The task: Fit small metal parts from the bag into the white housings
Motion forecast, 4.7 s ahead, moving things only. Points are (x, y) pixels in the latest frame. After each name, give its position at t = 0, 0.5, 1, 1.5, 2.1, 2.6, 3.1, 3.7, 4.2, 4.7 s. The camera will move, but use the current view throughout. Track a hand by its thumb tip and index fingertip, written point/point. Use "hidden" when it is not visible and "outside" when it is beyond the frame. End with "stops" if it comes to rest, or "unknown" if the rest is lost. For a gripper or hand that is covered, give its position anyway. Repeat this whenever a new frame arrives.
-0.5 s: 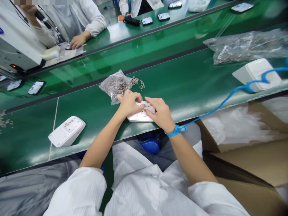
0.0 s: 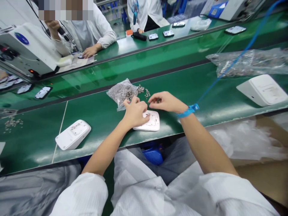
left hand: (147, 116)/(143, 114) (147, 115)/(143, 114) (151, 106)/(146, 111) (147, 98)/(144, 104) (149, 100)/(147, 106) (149, 114)/(148, 114) stops
right hand: (150, 107)/(148, 105) (151, 94)/(149, 95) (151, 96)/(151, 98) (159, 103)/(156, 104) (151, 115)/(154, 116) (151, 115)/(154, 115) (155, 116)/(151, 118) (155, 118)/(152, 113) (154, 115)/(153, 113) (153, 116)/(153, 113)

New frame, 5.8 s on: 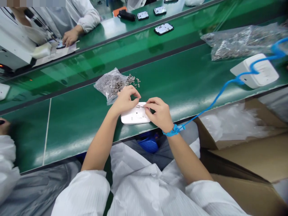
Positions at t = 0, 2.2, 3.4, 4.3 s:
white plastic housing: (136, 113) (55, 124) stops
white plastic housing: (255, 71) (231, 74) (121, 125) (127, 125)
left hand: (137, 98)/(139, 100) (96, 97)/(98, 97) (117, 115)/(119, 114) (124, 107)/(125, 109)
right hand: (147, 108)/(143, 109) (206, 74)/(232, 66) (137, 86)/(138, 89) (131, 115)/(131, 118)

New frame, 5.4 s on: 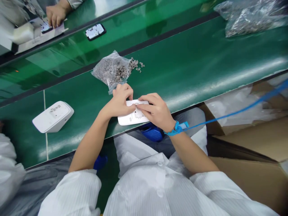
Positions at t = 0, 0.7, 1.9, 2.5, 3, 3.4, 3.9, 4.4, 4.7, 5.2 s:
left hand: (133, 105)/(129, 101) (130, 104)/(128, 103) (136, 107)/(132, 104) (132, 89)/(134, 89) (135, 87)/(132, 91) (132, 90)/(130, 93) (131, 98)/(135, 98) (134, 102)/(136, 104) (138, 103)/(135, 104) (135, 103)/(134, 104)
right hand: (139, 107)/(136, 110) (138, 105)/(138, 104) (139, 72)/(140, 74) (129, 91)/(132, 91) (127, 87)/(129, 91) (139, 89)/(140, 90) (142, 104)/(142, 106) (140, 104)/(142, 103) (140, 107)/(142, 105) (147, 109)/(139, 106)

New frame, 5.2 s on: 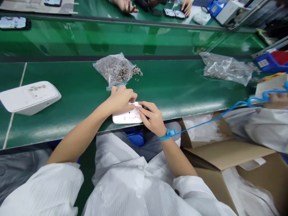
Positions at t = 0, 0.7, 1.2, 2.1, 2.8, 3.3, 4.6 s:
right hand: (141, 113)/(134, 109) (140, 113)/(135, 110) (139, 109)/(137, 105) (139, 109)/(137, 104) (136, 107)/(132, 102) (133, 108)/(132, 102) (137, 109)/(133, 101)

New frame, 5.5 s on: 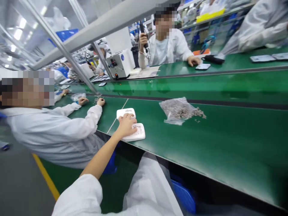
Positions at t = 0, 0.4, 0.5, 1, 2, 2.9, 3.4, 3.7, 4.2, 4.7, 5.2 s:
white plastic housing: (134, 132) (127, 122) (124, 118) (123, 113) stops
white plastic housing: hidden hidden hidden (203, 149) (198, 143) stops
left hand: (135, 128)/(135, 125) (127, 118)/(126, 116) (125, 114)/(124, 112) (185, 157)/(194, 150) (180, 111)/(181, 109) (187, 113)/(188, 114) (183, 110)/(184, 112) (179, 110)/(180, 113) (181, 112)/(185, 112) (185, 113)/(189, 112) (186, 111)/(191, 108)

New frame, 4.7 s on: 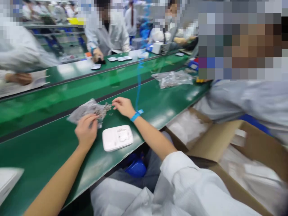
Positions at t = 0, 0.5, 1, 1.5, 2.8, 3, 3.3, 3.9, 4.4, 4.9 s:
left hand: (96, 120)/(98, 118) (96, 118)/(98, 114) (108, 112)/(109, 112) (101, 115)/(102, 116) (117, 127)/(115, 129) (117, 129)/(116, 128) (116, 129)/(114, 128) (117, 130)/(114, 129) (119, 131)/(114, 129) (119, 132)/(114, 131)
right hand: (113, 104)/(112, 104) (113, 101)/(113, 101) (114, 105)/(113, 107) (115, 105)/(115, 107) (119, 129)/(121, 128) (126, 131)/(122, 132) (125, 133)/(119, 132) (123, 131)/(119, 126) (122, 129)/(122, 128) (109, 115)/(111, 117)

